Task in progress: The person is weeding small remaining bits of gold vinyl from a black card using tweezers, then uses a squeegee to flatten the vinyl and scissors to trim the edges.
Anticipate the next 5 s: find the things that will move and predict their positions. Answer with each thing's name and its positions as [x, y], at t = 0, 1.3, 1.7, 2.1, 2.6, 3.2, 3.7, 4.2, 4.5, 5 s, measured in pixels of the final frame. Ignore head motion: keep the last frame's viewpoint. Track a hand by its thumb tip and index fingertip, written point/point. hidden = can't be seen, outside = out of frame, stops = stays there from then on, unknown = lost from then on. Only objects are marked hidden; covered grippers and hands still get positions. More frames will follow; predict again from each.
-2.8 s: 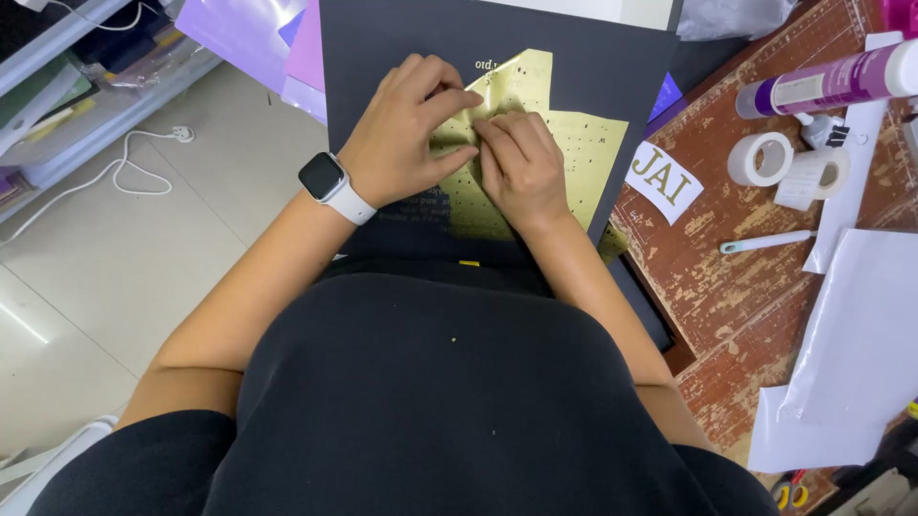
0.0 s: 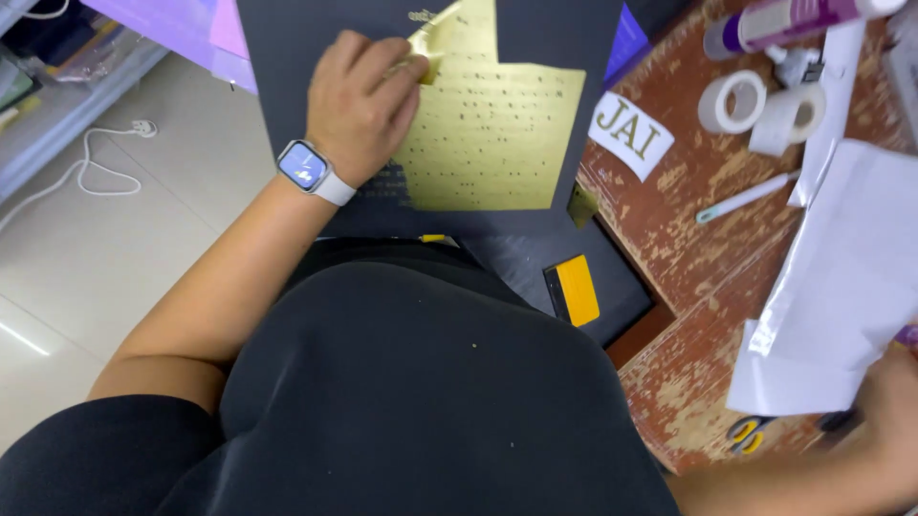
gold vinyl sheet: [485, 126] [441, 115] stops
left hand: [418, 68]/[417, 65] [389, 62]/[400, 61] [397, 62]/[398, 61] stops

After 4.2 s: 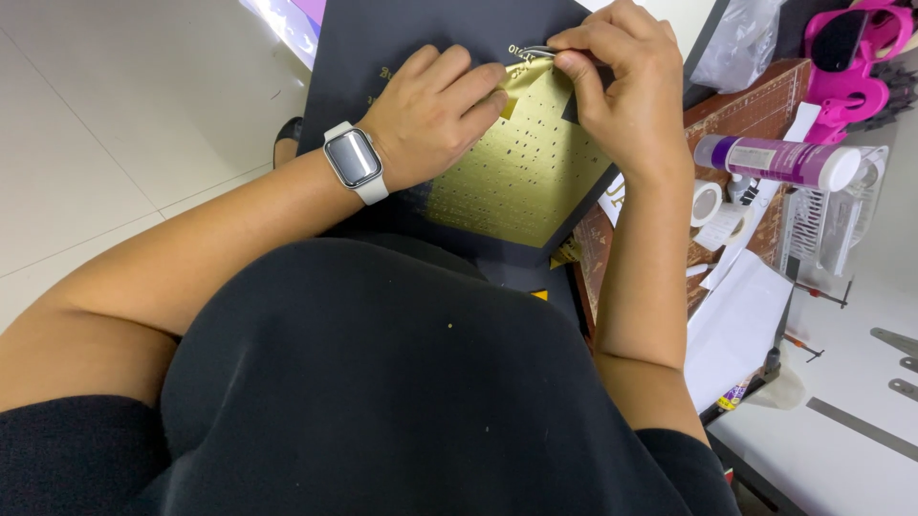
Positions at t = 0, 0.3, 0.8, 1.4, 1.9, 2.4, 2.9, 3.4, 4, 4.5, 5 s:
gold vinyl sheet: [522, 162] [522, 163] [519, 162] [520, 163] [522, 161] [513, 157] [510, 157] [503, 155] [509, 153] stops
red-handled curved tweezers: [555, 52] [554, 55] [558, 59] [557, 62] [559, 63] [559, 65] [559, 65] [565, 70] [577, 87] [554, 110] [554, 130]
left hand: [498, 94]/[497, 93] [497, 97]/[498, 96] [494, 97]/[501, 95] [504, 115]/[504, 95] [494, 68]/[517, 44] [505, 52]/[489, 61] [494, 36]/[486, 46] [493, 31]/[487, 35] [494, 40]/[484, 46] [525, 69]/[496, 58] [507, 133]/[509, 100]
right hand: [559, 48]/[552, 44] [559, 50]/[552, 44] [558, 58]/[555, 47] [559, 60]/[555, 41] [563, 62]/[557, 37] [562, 63]/[558, 36] [562, 63]/[560, 35] [571, 70]/[567, 44] [572, 69]/[564, 36] [550, 70]/[547, 63] [541, 101]/[544, 65]

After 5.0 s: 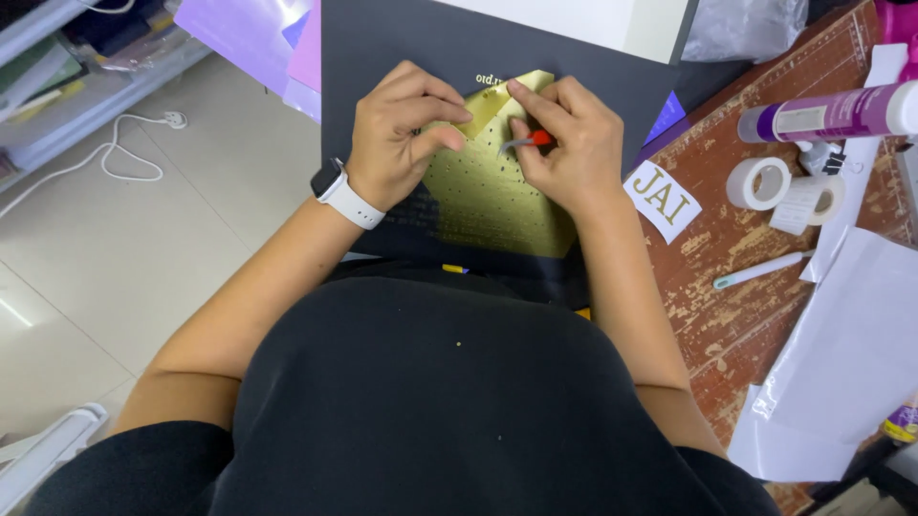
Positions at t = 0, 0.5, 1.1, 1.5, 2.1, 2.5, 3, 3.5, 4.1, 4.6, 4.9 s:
red-handled curved tweezers: [536, 139] [538, 146] [531, 135] [536, 95] [513, 68] stops
left hand: [462, 147]/[474, 121] [447, 112]/[470, 109] [470, 137]/[466, 126] [474, 148]/[478, 110] stops
right hand: [518, 116]/[511, 85] [515, 126]/[514, 85] [520, 98]/[511, 86] [512, 108]/[521, 55] [513, 60]/[502, 60] [513, 61]/[500, 57] [517, 55]/[503, 53] [523, 58]/[504, 51] [517, 59]/[501, 55] stops

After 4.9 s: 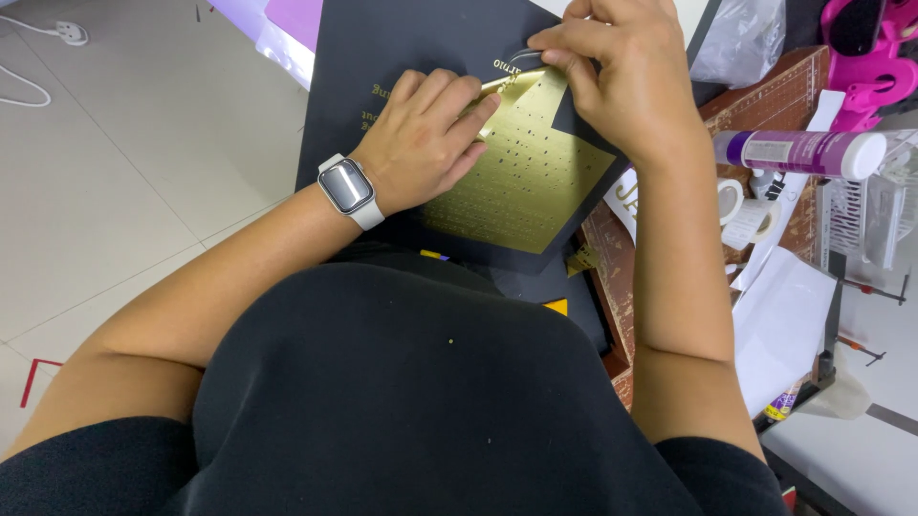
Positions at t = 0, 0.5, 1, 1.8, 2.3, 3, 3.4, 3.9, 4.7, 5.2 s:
red-handled curved tweezers: [542, 54] [539, 60] [539, 63] [540, 63] [540, 65] [540, 64] [542, 66] [546, 67] [546, 70] [572, 65]
left hand: [480, 141]/[493, 98] [482, 140]/[492, 99] [481, 139]/[492, 98] [486, 115]/[496, 89] [475, 88]/[489, 71] [480, 87]/[492, 66] [479, 88]/[490, 66] [481, 84]/[496, 63] [477, 77]/[484, 69] [481, 73]/[483, 66]
right hand: [546, 48]/[533, 43] [543, 50]/[530, 49] [541, 53]/[529, 50] [544, 60]/[536, 39] [545, 58]/[534, 39] [544, 61]/[535, 38] [545, 64]/[535, 33] [546, 60]/[546, 56] [545, 65]/[545, 62] [570, 56]/[571, 55]

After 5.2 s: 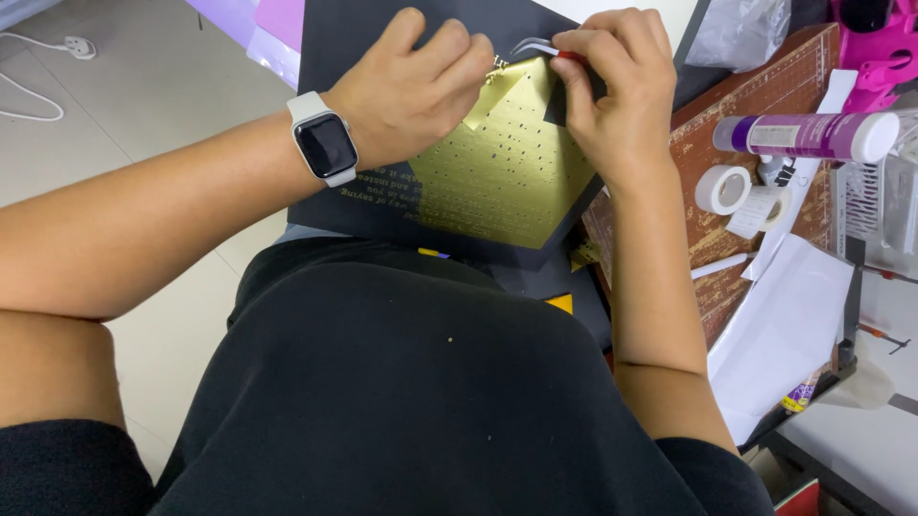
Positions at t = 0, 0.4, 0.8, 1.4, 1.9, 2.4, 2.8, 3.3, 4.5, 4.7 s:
red-handled curved tweezers: [561, 54] [568, 54] [566, 67] [537, 78] [538, 76] [542, 73] [540, 75] [543, 78] [547, 77] [553, 88]
left hand: [467, 67]/[469, 59] [476, 74]/[480, 59] [465, 73]/[483, 69] [473, 79]/[473, 55] [474, 78]/[466, 63] [468, 79]/[465, 60] [479, 76]/[483, 51] [478, 79]/[479, 59] [497, 60]/[489, 65] [490, 47]/[489, 59]
right hand: [558, 45]/[559, 44] [558, 53]/[563, 33] [556, 66]/[559, 48] [529, 77]/[527, 55] [531, 76]/[529, 54] [535, 81]/[537, 59] [533, 84]/[537, 68] [527, 87]/[540, 77] [536, 77]/[545, 72] [550, 82]/[558, 83]

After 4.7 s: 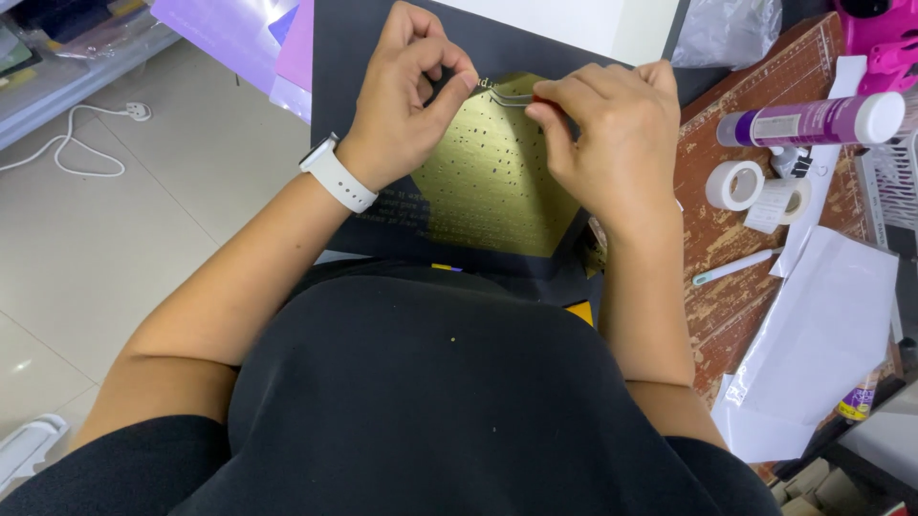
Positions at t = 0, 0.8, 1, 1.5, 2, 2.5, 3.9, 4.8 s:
gold vinyl sheet: [492, 172] [495, 171] [495, 173] [495, 171] [493, 172] [492, 173] [491, 171] [513, 177]
red-handled curved tweezers: [535, 100] [535, 105] [534, 107] [534, 107] [532, 106] [532, 107] [537, 110] [521, 83]
left hand: [474, 71]/[474, 82] [478, 90]/[483, 91] [477, 89]/[482, 90] [478, 90]/[480, 92] [479, 89]/[481, 91] [481, 89]/[482, 91] [479, 90]/[484, 90] [474, 130]/[483, 128]
right hand: [531, 95]/[539, 96] [543, 110]/[533, 101] [541, 108]/[532, 105] [540, 109]/[530, 103] [538, 108]/[530, 103] [537, 109]/[530, 105] [545, 108]/[537, 106] [531, 81]/[524, 79]

